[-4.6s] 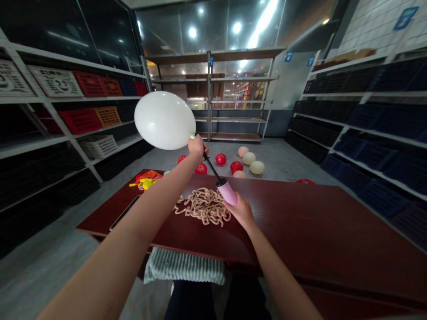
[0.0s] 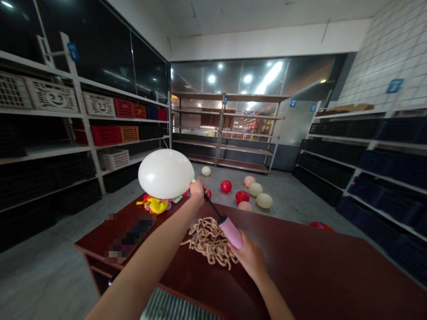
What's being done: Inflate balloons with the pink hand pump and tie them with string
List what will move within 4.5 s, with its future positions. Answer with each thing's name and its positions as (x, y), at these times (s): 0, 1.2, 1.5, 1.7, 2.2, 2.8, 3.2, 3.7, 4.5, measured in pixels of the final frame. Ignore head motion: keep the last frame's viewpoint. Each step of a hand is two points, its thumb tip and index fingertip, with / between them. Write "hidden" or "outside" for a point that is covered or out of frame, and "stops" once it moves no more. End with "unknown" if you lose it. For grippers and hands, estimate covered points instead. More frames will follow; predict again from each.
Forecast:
white inflated balloon: (166, 174) (160, 167) (159, 166) (162, 146) (214, 140) (155, 187) (135, 161) (154, 188) (136, 186)
pink hand pump: (231, 232) (235, 227) (232, 229) (231, 228) (247, 225) (234, 231) (248, 230) (242, 235) (247, 244)
right hand: (231, 242)/(234, 229) (233, 237)/(238, 229) (231, 240)/(234, 229) (231, 239)/(234, 228) (240, 233)/(246, 228) (241, 241)/(244, 231) (252, 238)/(257, 225) (242, 247)/(250, 237) (249, 255)/(251, 238)

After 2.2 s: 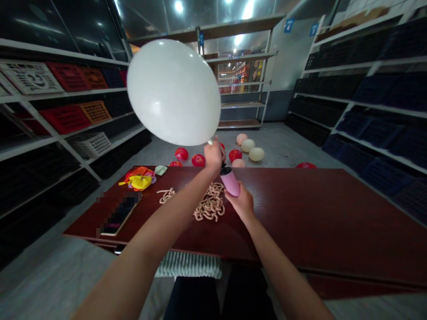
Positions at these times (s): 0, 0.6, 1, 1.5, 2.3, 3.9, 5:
white inflated balloon: (174, 92) (121, 166) (68, 140) (110, 169) (91, 170) outside (195, 139)
pink hand pump: (230, 182) (218, 190) (228, 188) (221, 195) (228, 201) (189, 225) (148, 210)
left hand: (216, 136)/(217, 147) (173, 163)/(172, 168) (152, 151)/(153, 158) (180, 160)/(185, 171) (153, 162)/(152, 169) (108, 163)/(114, 178) unknown
right hand: (226, 190)/(232, 185) (226, 198)/(229, 188) (235, 193)/(240, 181) (224, 204)/(232, 193) (233, 208)/(236, 193) (176, 208)/(177, 203) (190, 193)/(178, 178)

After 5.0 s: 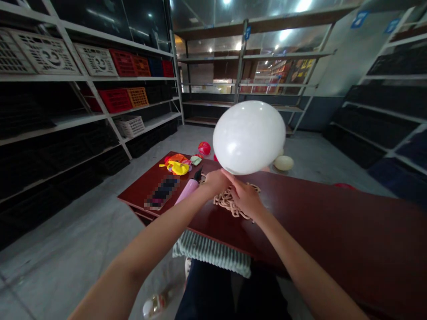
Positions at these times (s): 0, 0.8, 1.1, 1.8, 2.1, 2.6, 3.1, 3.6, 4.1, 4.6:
white inflated balloon: (249, 137) (276, 161) (286, 163) (299, 164) (290, 152) (279, 155) (277, 154) (271, 156) (275, 156) (280, 157)
short piece of tan string: hidden hidden (253, 186) (248, 162) (266, 164) hidden hidden hidden (280, 175) (260, 181)
right hand: (233, 189)/(223, 172) (263, 189)/(257, 191) (273, 187)/(269, 187) (276, 180)/(271, 181) (273, 169)/(269, 169) (268, 177)/(265, 176) (270, 175)/(263, 176) (282, 173)/(267, 169) (296, 170)/(287, 179) (255, 186)/(254, 181)

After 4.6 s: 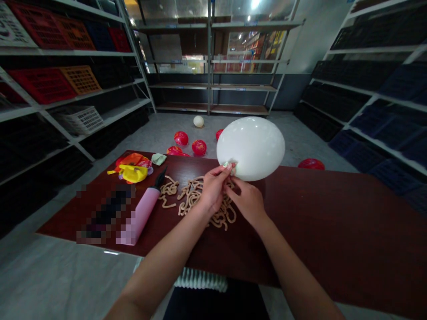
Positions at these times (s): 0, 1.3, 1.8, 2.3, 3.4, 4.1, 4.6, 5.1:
white inflated balloon: (250, 148) (250, 148) (248, 136) (215, 156) (244, 144) (238, 147) (242, 147) (244, 146)
short piece of tan string: (230, 180) (231, 175) (238, 174) (257, 197) (234, 184) (238, 187) (236, 185) (232, 175)
left hand: (233, 166)/(234, 166) (225, 164)/(226, 170) (235, 171)/(237, 174) (250, 198)/(260, 198) (232, 181)/(235, 175) (239, 180)/(236, 184) (241, 179)/(239, 180) (246, 177)/(246, 180)
right hand: (225, 185)/(225, 179) (238, 182)/(238, 188) (233, 177)/(232, 178) (252, 170)/(255, 184) (249, 174)/(244, 180) (237, 182)/(235, 184) (240, 183)/(235, 182) (241, 181)/(237, 177)

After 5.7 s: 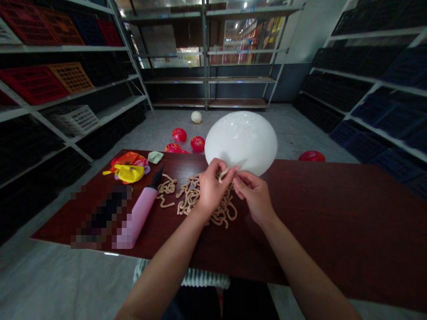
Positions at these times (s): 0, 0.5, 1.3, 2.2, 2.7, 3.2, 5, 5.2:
white inflated balloon: (241, 143) (238, 140) (248, 142) (239, 142) (245, 145) (251, 145) (185, 135) (185, 135)
short piece of tan string: (225, 172) (246, 166) (238, 168) (241, 166) (223, 170) (230, 174) hidden hidden
left hand: (237, 168)/(227, 171) (241, 176)/(247, 168) (235, 170)/(237, 172) (242, 174)/(241, 172) (215, 157)/(216, 166) (230, 164)/(221, 162) (230, 138)/(229, 130) (203, 147)/(201, 137)
right hand: (233, 177)/(231, 179) (246, 170)/(242, 169) (242, 175)/(237, 173) (242, 174)/(240, 173) (230, 178)/(227, 183) (236, 175)/(233, 179) (236, 177)/(229, 181) (227, 185)/(223, 187)

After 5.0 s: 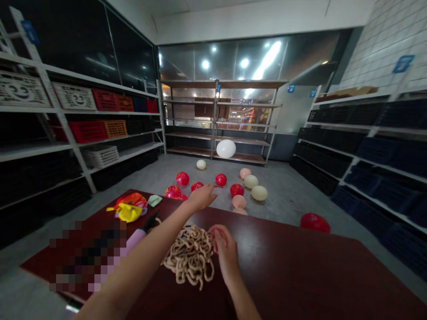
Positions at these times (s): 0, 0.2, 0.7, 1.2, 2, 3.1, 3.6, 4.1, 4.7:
pink hand pump: (131, 244) (131, 244) (102, 262) (102, 255) (169, 238) (210, 232) (203, 239) (200, 250) (201, 248)
pale deflated balloon: (155, 200) (155, 200) (155, 200) (155, 200) (155, 200) (194, 201) (169, 208) (171, 207) (181, 205)
left hand: (217, 194)/(218, 186) (194, 198)/(195, 189) (144, 240)/(140, 227) (145, 229)/(149, 221) (137, 203)/(144, 200) (192, 204)/(195, 204) (174, 204)/(176, 199) (179, 201)/(184, 196) (187, 203)/(190, 201)
right hand: (214, 229)/(209, 233) (205, 236)/(203, 238) (161, 253)/(160, 255) (137, 244)/(141, 237) (187, 234)/(185, 235) (220, 233)/(212, 231) (212, 240)/(206, 238) (206, 248)/(203, 250) (208, 243)/(199, 250)

